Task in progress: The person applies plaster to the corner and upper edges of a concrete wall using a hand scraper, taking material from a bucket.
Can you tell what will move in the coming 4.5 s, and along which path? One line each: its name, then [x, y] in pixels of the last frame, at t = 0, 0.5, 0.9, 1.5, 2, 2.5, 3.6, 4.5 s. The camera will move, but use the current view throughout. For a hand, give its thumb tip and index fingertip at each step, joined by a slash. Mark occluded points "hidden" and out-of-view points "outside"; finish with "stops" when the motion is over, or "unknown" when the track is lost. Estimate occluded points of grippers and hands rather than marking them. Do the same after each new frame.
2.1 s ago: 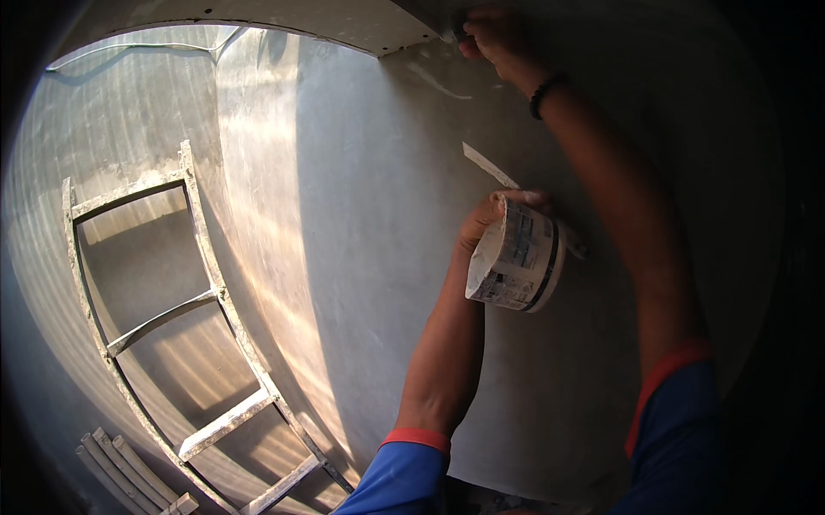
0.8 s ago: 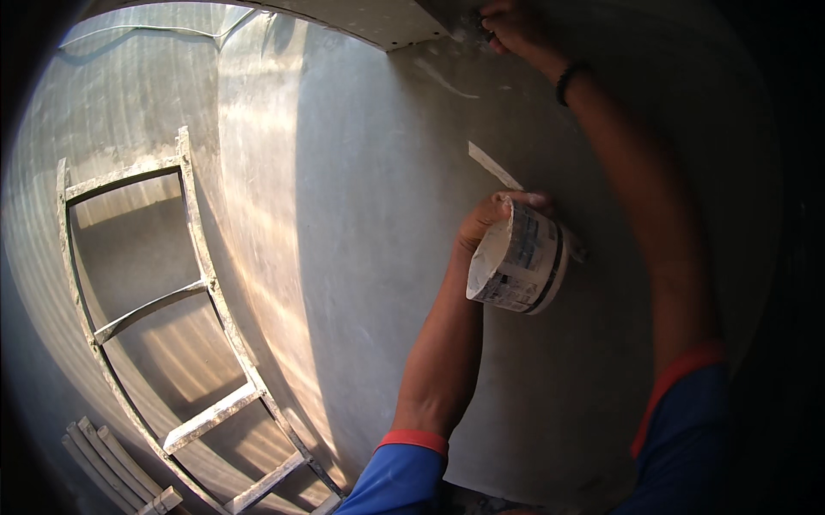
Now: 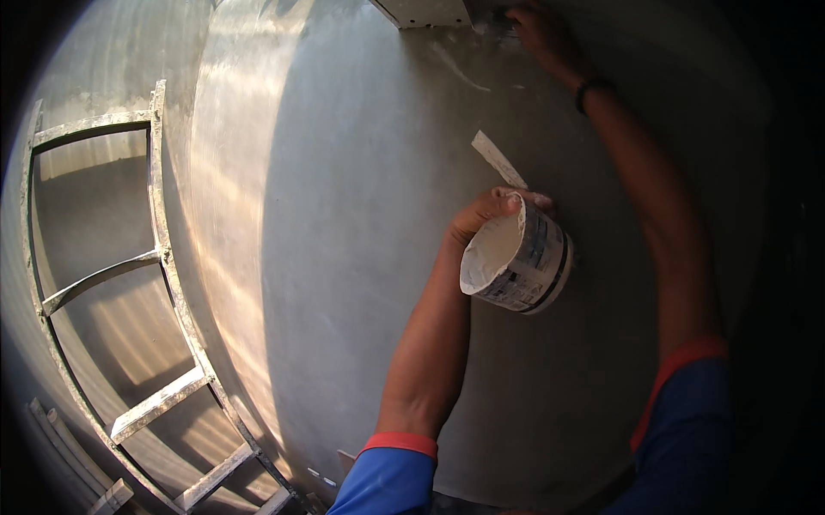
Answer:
dark-handled hand scraper: [496, 22] [480, 21] [481, 20] [523, 18] [505, 6] [500, 7] [498, 8] [518, 3]
right hand: [519, 21]/[514, 19] [498, 20]/[495, 14] [497, 10]/[501, 11] [556, 23]/[537, 6] outside [509, 0]/outside outside outside

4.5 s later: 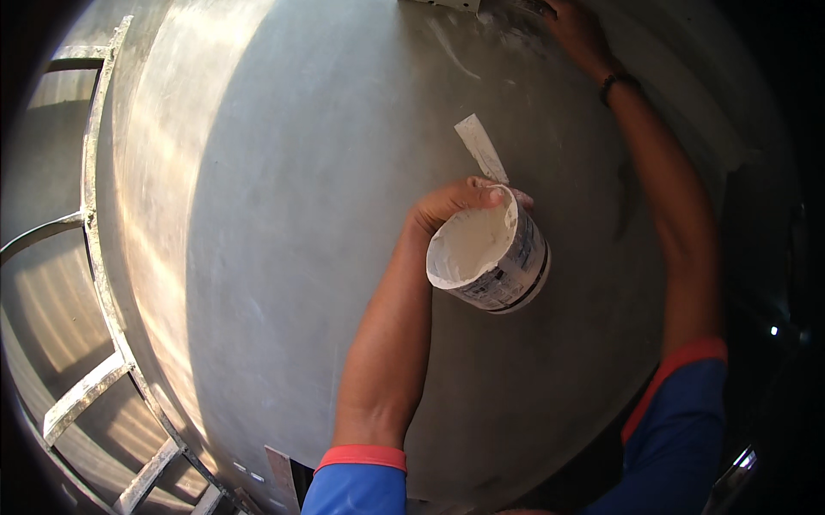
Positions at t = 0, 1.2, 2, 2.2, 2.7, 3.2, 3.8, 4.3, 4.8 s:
small white plaster bucket: [489, 251] [489, 253] [490, 254] [495, 253] [494, 254] [492, 253] [492, 251] [465, 255] [496, 241]
plaster-coated putty knife: [487, 156] [486, 155] [487, 156] [492, 156] [490, 155] [487, 153] [493, 155] [473, 168] [523, 163]
dark-handled hand scraper: [535, 8] [489, 9] [532, 23] [537, 22] [508, 2] outside [589, 22] [600, 72] [570, 47]
left hand: [504, 194]/[524, 200] [505, 193]/[524, 199] [507, 194]/[525, 200] [513, 195]/[530, 201] [513, 194]/[530, 200] [511, 193]/[529, 200] [507, 195]/[525, 203] [482, 199]/[502, 208] [525, 195]/[527, 204]
right hand: [541, 1]/outside [511, 12]/[511, 12] [552, 30]/[545, 14] [560, 25]/[549, 9] [530, 3]/outside outside [597, 28]/[595, 13] [608, 72]/[610, 59] [618, 86]/[618, 74]

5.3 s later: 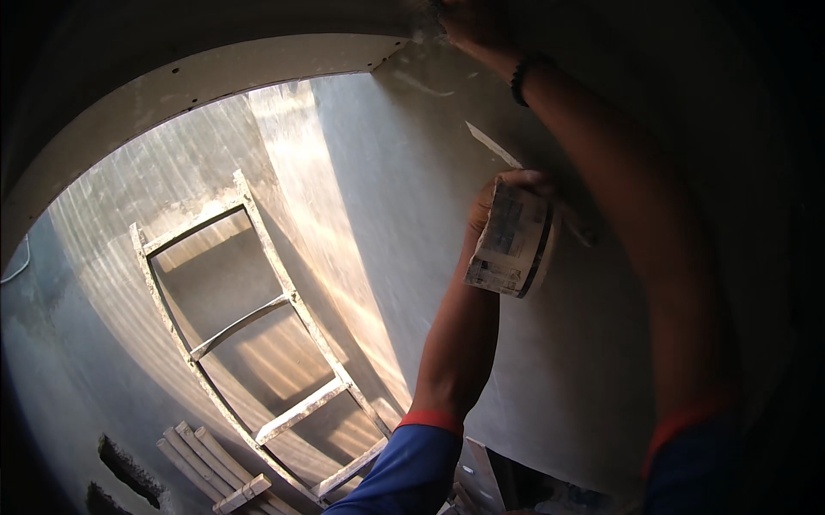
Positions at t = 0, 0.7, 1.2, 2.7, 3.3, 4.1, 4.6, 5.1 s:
dark-handled hand scraper: [432, 13] hidden hidden [401, 32] [408, 28] [402, 27] [414, 27] [406, 29]
left hand: [522, 179]/[532, 180] [527, 177]/[541, 176] [517, 190]/[537, 178] [508, 186]/[541, 175] [505, 192]/[543, 178] [523, 185]/[541, 180] [530, 179]/[540, 178] [509, 192]/[539, 178]
right hand: [433, 4]/[455, 25] [406, 15]/[417, 23] [407, 10]/[414, 21] [408, 17]/[413, 30] [422, 8]/[427, 23] [408, 14]/[412, 24] [421, 9]/[427, 20] [416, 11]/[423, 24]

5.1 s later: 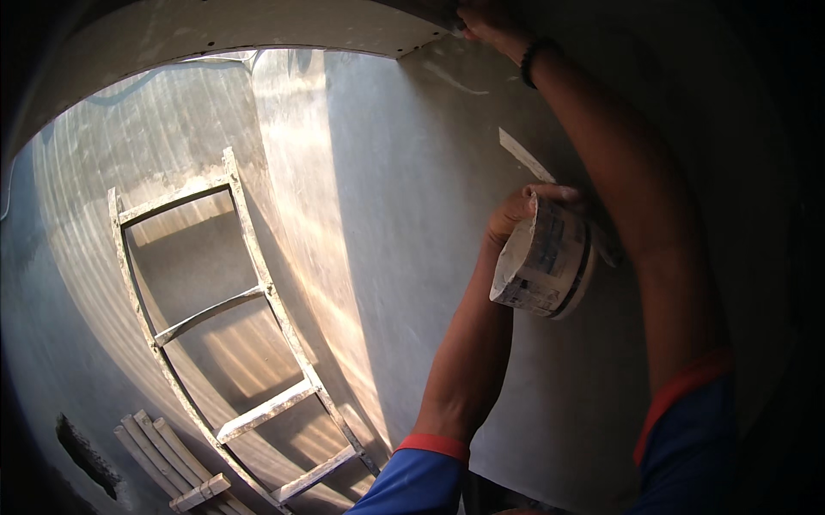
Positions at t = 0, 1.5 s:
dark-handled hand scraper: [451, 21] [429, 11]
right hand: [465, 6]/[470, 19] outside/[444, 4]

